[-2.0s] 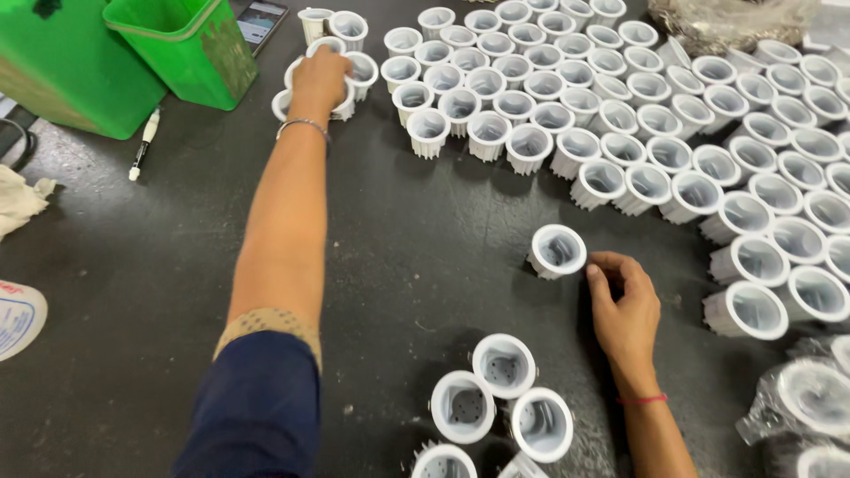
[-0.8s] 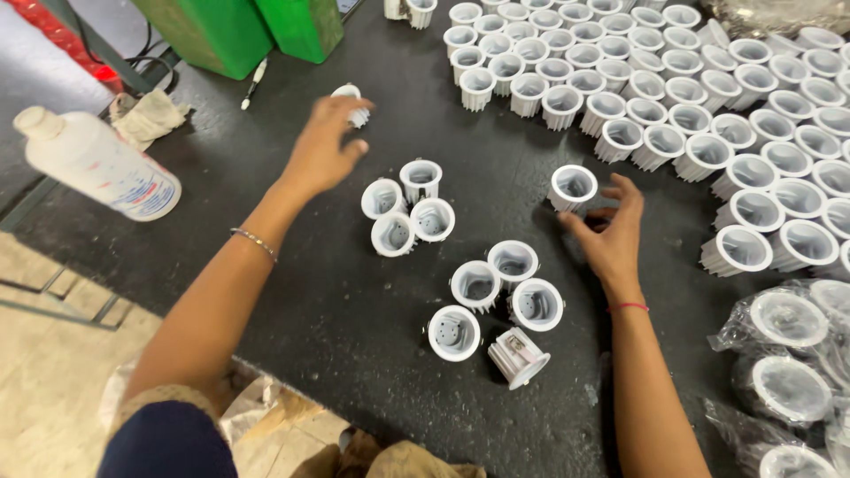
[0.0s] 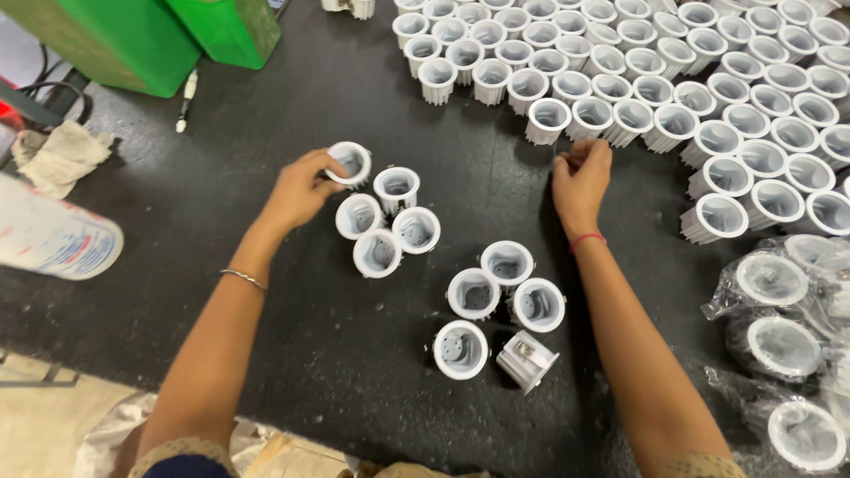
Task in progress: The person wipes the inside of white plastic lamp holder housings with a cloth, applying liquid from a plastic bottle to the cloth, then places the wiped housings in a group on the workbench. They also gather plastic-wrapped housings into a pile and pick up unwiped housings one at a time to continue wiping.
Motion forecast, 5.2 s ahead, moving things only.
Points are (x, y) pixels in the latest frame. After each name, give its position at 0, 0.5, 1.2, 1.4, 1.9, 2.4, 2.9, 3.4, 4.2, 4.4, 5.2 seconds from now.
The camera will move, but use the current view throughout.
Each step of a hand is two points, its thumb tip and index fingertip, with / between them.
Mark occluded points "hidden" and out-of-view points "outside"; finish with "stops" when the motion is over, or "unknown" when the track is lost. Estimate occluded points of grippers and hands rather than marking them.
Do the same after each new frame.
white plastic lamp housing: (396, 189) (396, 189) (433, 198) (426, 197) stops
white plastic lamp housing: (359, 216) (359, 216) (351, 223) (345, 224) (354, 217) (342, 223) stops
white plastic lamp housing: (416, 230) (416, 230) (450, 233) (439, 239) stops
white plastic lamp housing: (377, 252) (377, 252) (377, 252) (377, 252) (388, 259) (382, 274) stops
white plastic lamp housing: (348, 163) (368, 172) (368, 172) (368, 172) (366, 174) (353, 180) (373, 191) stops
white plastic lamp housing: (716, 218) (716, 218) (716, 218) (716, 218) (716, 218) (716, 218) (702, 212) (632, 166) (619, 154) stops
white plastic lamp housing: (774, 204) (774, 204) (774, 204) (774, 204) (774, 204) (774, 204) (762, 203) (673, 161) (659, 158) (658, 151) (662, 146)
left hand: (344, 185)/(346, 171) (328, 172)/(321, 158) (354, 215)/(352, 201) (355, 209)/(347, 204) (382, 201)/(370, 181) (372, 203)/(356, 186) (346, 179)/(343, 160) (324, 169)/(334, 163) (325, 169)/(337, 165) (326, 170)/(337, 167) (332, 172)/(348, 164)
right hand: (558, 153)/(579, 142) (470, 196)/(470, 170) (468, 218)/(456, 199) (470, 207)/(448, 180) (403, 281)/(400, 269) (572, 225)/(582, 213) (669, 218)/(768, 184) (630, 178)/(682, 144) (648, 169)/(702, 140) (638, 171)/(658, 124) (650, 163)/(683, 99)

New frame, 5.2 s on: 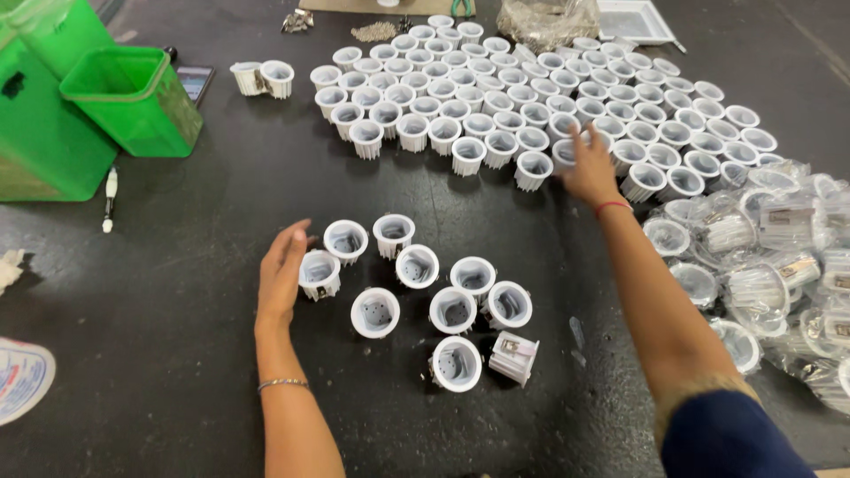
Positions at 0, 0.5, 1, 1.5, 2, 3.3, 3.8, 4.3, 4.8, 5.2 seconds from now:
white plastic lamp housing: (248, 77) (248, 77) (248, 77) (248, 77) (248, 71) (447, 220) stops
white plastic lamp housing: (278, 77) (278, 77) (278, 77) (278, 77) (285, 75) (478, 238) stops
left hand: (299, 232)/(309, 223) (305, 227)/(330, 221) (298, 232)/(313, 227) (289, 212)/(281, 207) (294, 99)/(291, 63) (424, 228)/(440, 208) (392, 290)/(398, 280) (360, 263)/(354, 246) (607, 342)/(595, 276) (625, 270)/(607, 245)
right hand: (561, 169)/(570, 117) (510, 213)/(511, 194) (495, 235)/(490, 230) (493, 238)/(487, 232) (499, 252)/(493, 245) (514, 209)/(510, 206) (506, 219)/(501, 215) (503, 221)/(498, 215) (601, 355)/(592, 344) (769, 386)/(765, 371)

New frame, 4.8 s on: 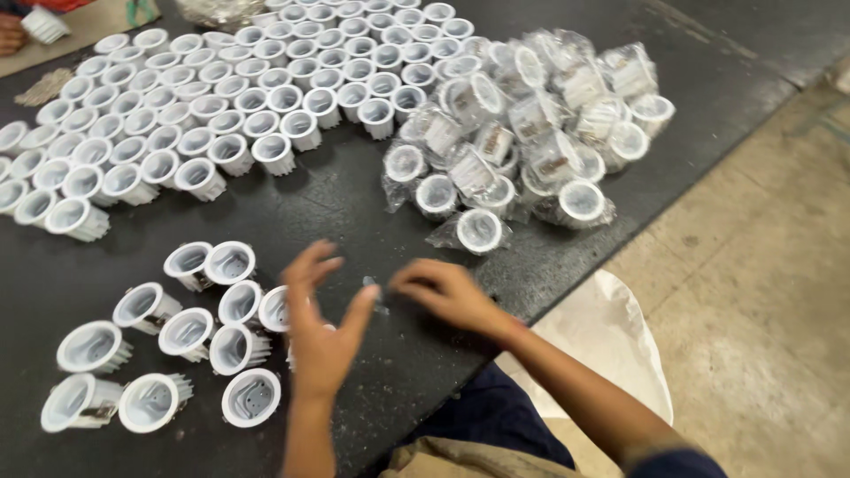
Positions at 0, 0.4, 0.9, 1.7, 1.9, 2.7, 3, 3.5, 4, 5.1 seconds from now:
pile of plastic-wrapped housings: (518, 133) (518, 133) (518, 133) (535, 129) (535, 125) (536, 119) (544, 114) (560, 100) (571, 91) (573, 87)
left hand: (371, 294)/(322, 246) (400, 205)/(377, 191) (442, 239)/(379, 170) (472, 220)/(418, 147) (470, 216)/(421, 146) (490, 251)/(452, 160) (504, 240)/(468, 154) (527, 226)/(493, 142) (553, 209)/(522, 132) (535, 193)/(482, 120)
right hand: (410, 291)/(401, 287) (534, 238)/(527, 228) (547, 231)/(622, 180) (549, 214)/(611, 154) (550, 210)/(609, 158) (548, 212)/(600, 151) (557, 204)/(604, 146) (580, 190)/(619, 135) (603, 172)/(640, 116) (571, 207)/(638, 143)

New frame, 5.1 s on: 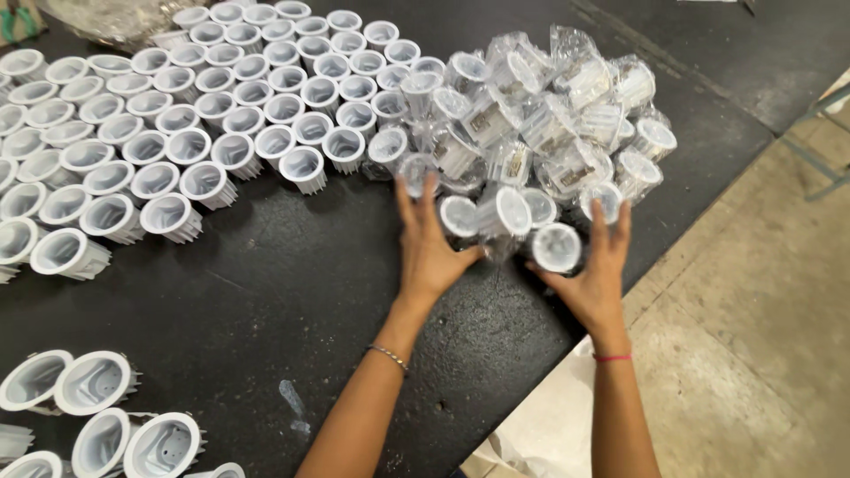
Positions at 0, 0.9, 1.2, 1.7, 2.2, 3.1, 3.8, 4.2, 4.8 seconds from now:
pile of plastic-wrapped housings: (529, 135) (530, 128) (542, 123) (551, 115) (565, 90) (572, 35) (567, 26) (579, 26) (572, 20)
plastic-wrapped white housing: hidden (656, 136) (669, 130) (676, 120) (690, 94) (713, 54) stops
left hand: (490, 251)/(426, 170) (493, 251)/(434, 148) (517, 239)/(451, 144) (537, 229)/(464, 139) (559, 191)/(488, 115) (579, 110)/(521, 40) (568, 117)/(511, 64) (542, 204)/(531, 177) (552, 216)/(549, 202)
right hand: (531, 266)/(603, 198) (535, 246)/(600, 181) (553, 232)/(621, 168) (570, 221)/(639, 144) (590, 186)/(650, 110) (604, 109)/(661, 36) (601, 82)/(659, 17) (624, 78)/(687, 18) (439, 57)/(421, 30)

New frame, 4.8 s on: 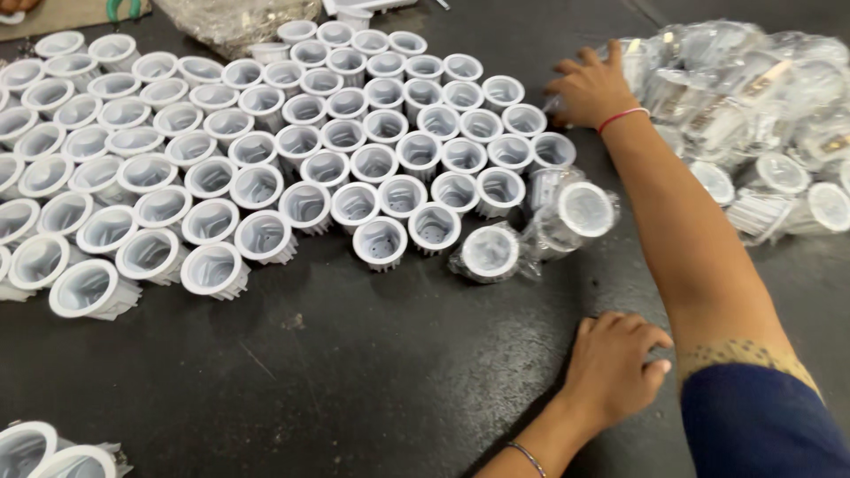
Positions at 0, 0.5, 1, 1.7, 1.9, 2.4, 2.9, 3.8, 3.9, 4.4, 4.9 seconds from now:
pile of plastic-wrapped housings: (737, 119) (721, 116) (759, 135) stops
stack of plastic-wrapped housings: (575, 218) (575, 218) (575, 218) (746, 169) (785, 161) (779, 172) stops
plastic-wrapped white housing: (551, 189) (551, 189) (551, 189) (551, 189) (551, 189) (551, 189) (649, 185) hidden hidden hidden hidden
left hand: (662, 366)/(661, 346) (662, 364)/(650, 355) (605, 305)/(607, 299) (548, 274)/(547, 262) (550, 275)/(552, 266) (550, 272)/(548, 261) (518, 266)/(509, 248) (529, 272)/(528, 264) (530, 271)/(528, 261) (518, 269)/(517, 256) (511, 270)/(514, 249)
right hand: (553, 123)/(540, 89) (572, 98)/(587, 45) (604, 198)/(613, 133) (705, 170)/(793, 134) (763, 143)/(840, 127) (655, 158)/(690, 135) (646, 209)/(705, 180) outside outside outside (823, 189)/(836, 175)

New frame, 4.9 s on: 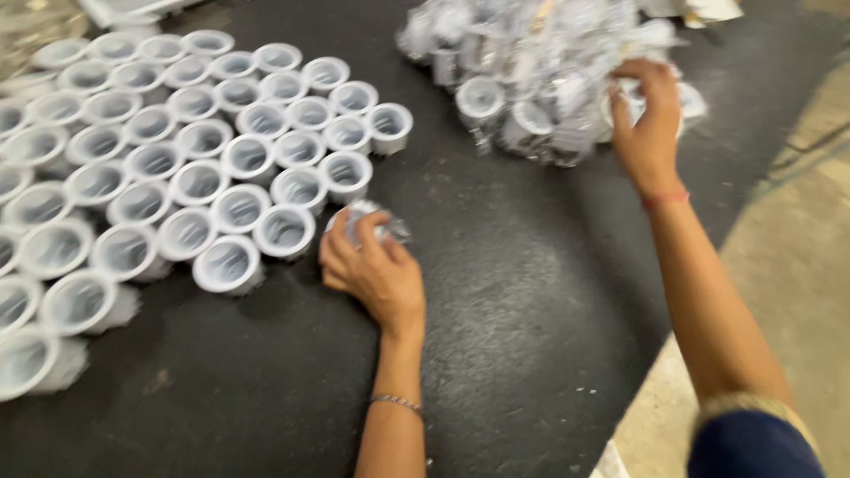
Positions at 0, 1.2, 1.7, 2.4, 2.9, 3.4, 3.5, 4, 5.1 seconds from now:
white plastic lamp housing: hidden hidden hidden outside outside outside outside outside (197, 432)
pile of plastic-wrapped housings: (538, 66) (541, 68) (512, 81) (512, 81) hidden hidden hidden hidden hidden
left hand: (389, 240)/(382, 219) (440, 237)/(411, 206) (447, 234)/(428, 211) (454, 225)/(445, 208) outside outside outside outside outside
right hand: (613, 92)/(617, 78) (623, 61)/(658, 13) (628, 146)/(645, 125) (547, 213)/(549, 207) unknown

